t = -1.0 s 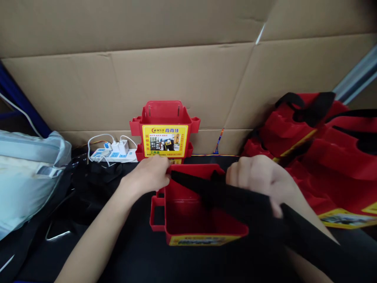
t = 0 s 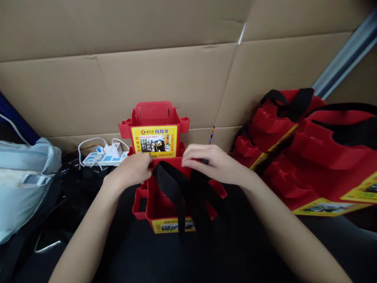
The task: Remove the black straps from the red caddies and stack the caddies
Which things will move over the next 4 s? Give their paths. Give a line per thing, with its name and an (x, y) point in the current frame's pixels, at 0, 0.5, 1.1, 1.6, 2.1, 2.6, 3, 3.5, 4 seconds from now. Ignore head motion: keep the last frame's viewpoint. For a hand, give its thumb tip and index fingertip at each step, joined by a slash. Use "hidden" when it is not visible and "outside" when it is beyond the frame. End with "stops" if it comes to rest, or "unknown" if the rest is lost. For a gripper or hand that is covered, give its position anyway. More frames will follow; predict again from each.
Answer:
red caddy with yellow label: (176, 198) (178, 198) (177, 201) (177, 202) (177, 203) (177, 204) (180, 204) (181, 207) (242, 178)
black strap with metal rings: (187, 189) (197, 184) (196, 188) (198, 185) (196, 185) (209, 188) (213, 192) (224, 195) (284, 218)
right hand: (188, 163)/(182, 165) (204, 167)/(206, 170) (207, 168)/(205, 169) (209, 167)/(209, 168) (203, 165)/(199, 169) (217, 168)/(211, 162) (223, 195)/(214, 182) (212, 175)/(206, 160) (250, 220)/(244, 221)

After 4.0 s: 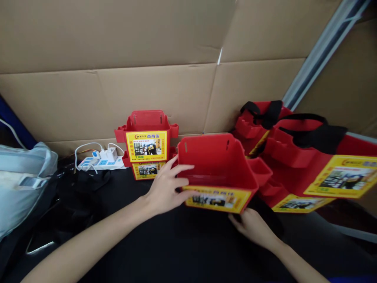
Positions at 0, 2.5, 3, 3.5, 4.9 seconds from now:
red caddy with yellow label: (217, 175) (195, 148) stops
black strap with metal rings: (262, 214) (91, 186) hidden hidden hidden
red caddy with yellow label: (323, 160) hidden (166, 192) (159, 191) (160, 191)
black strap with metal rings: (318, 135) hidden (164, 172) (157, 173) (155, 172)
left hand: (197, 191)/(186, 190) (94, 217)/(110, 206) (137, 192)/(148, 188) (156, 207)/(165, 209) (161, 155)/(167, 153)

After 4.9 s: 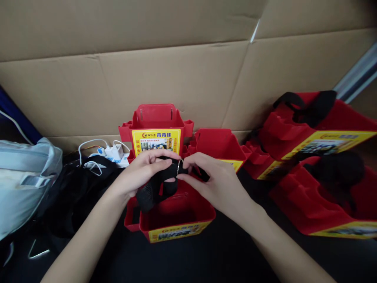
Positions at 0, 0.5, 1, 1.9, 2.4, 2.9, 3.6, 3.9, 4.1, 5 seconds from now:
red caddy with yellow label: (174, 209) (174, 209) (174, 209) (174, 209) (174, 209) (174, 209) (196, 224) (182, 215) (171, 208) (173, 215)
black strap with metal rings: (164, 175) (171, 188) (170, 183) (177, 178) (137, 186) (142, 167) (196, 194) (176, 190) (179, 202) (240, 225)
left hand: (175, 161)/(181, 157) (170, 177)/(179, 173) (185, 182)/(184, 179) (172, 183)/(183, 173) (116, 182)/(122, 188) (122, 166)/(127, 168) (163, 183)/(157, 190) unknown
right hand: (183, 173)/(187, 171) (190, 186)/(203, 182) (180, 176)/(185, 176) (183, 185)/(171, 166) (237, 161)/(240, 159) (204, 169)/(198, 167) (213, 196)/(222, 205) (174, 201)/(171, 186) (187, 227)/(198, 227) unknown

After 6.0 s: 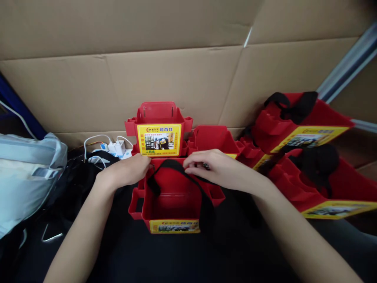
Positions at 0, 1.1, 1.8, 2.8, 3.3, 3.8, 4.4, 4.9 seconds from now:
red caddy with yellow label: (176, 198) (164, 199) (164, 200) (167, 207) (163, 209) (199, 162) (232, 118) (236, 119)
black strap with metal rings: (188, 175) (165, 187) (169, 188) (203, 186) (223, 195) (228, 191) (232, 188) (217, 208)
left hand: (151, 166)/(148, 170) (159, 168)/(168, 167) (158, 167)/(166, 168) (161, 172)/(168, 172) (160, 172)/(167, 173) (171, 137)/(176, 138) (218, 183)/(226, 178) (203, 241)/(210, 251)
right hand: (193, 166)/(190, 168) (195, 176)/(190, 175) (190, 171)/(178, 163) (199, 175)/(192, 166) (196, 177)/(188, 164) unknown

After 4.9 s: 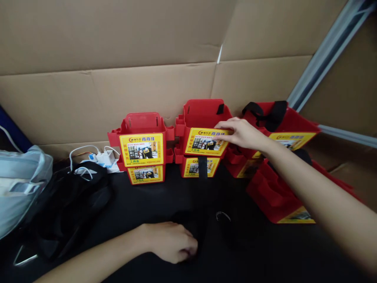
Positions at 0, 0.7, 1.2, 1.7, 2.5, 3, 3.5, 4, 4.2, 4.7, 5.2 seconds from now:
red caddy with yellow label: (206, 130) (204, 128) (203, 133) (201, 134) (194, 134) stops
black strap with metal rings: (200, 216) (200, 218) (199, 218) (196, 217) (192, 217) (59, 182) (30, 210) hidden hidden hidden hidden
red caddy with yellow label: (283, 197) (283, 197) (283, 197) (283, 197) (283, 197) (283, 197) (283, 197) (283, 197) (312, 214) (255, 226) (172, 210)
black strap with metal rings: (300, 157) (300, 157) (300, 157) (300, 157) (300, 157) (300, 157) (300, 157) (300, 157) (304, 174) (253, 183) (166, 184)
left hand: (185, 253)/(191, 264) (200, 243)/(209, 237) unknown
right hand: (214, 138)/(215, 134) (213, 136)/(214, 133) (211, 137)/(211, 133) (213, 147)/(204, 141) (208, 208)/(202, 195) (204, 164)/(213, 150) (199, 168)/(208, 154) (238, 175)/(245, 158) (294, 196)/(304, 175) (225, 200)/(216, 179) (182, 198)/(177, 190)

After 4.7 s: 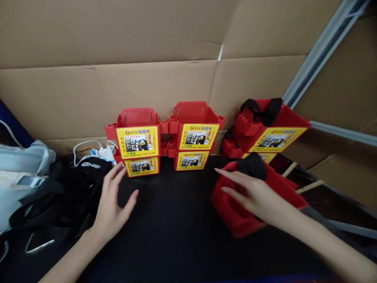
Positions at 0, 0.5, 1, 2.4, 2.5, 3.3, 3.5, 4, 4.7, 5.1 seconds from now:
red caddy with yellow label: (253, 200) (179, 194) (173, 195) (170, 200) stops
black strap with metal rings: (252, 167) (174, 171) (167, 176) (166, 160) (167, 161) (162, 167) (163, 167) (152, 165) (152, 167) (162, 169)
left hand: (136, 189)/(128, 166) (160, 195)/(165, 176) (165, 216)/(159, 213) (154, 150)/(148, 142) (159, 160)/(156, 148) (167, 160)/(165, 167) (166, 160)/(166, 166) (158, 158)/(160, 161) (167, 157)/(165, 159) (160, 158)/(163, 165)
right hand: (225, 187)/(216, 170) (186, 187)/(180, 181) (176, 203)/(173, 204) (172, 160)/(170, 153) (173, 159)/(172, 158) (171, 159)/(168, 159) (173, 158)/(171, 162) (171, 161)/(165, 161) (170, 158)/(167, 153) (175, 163)/(163, 156)

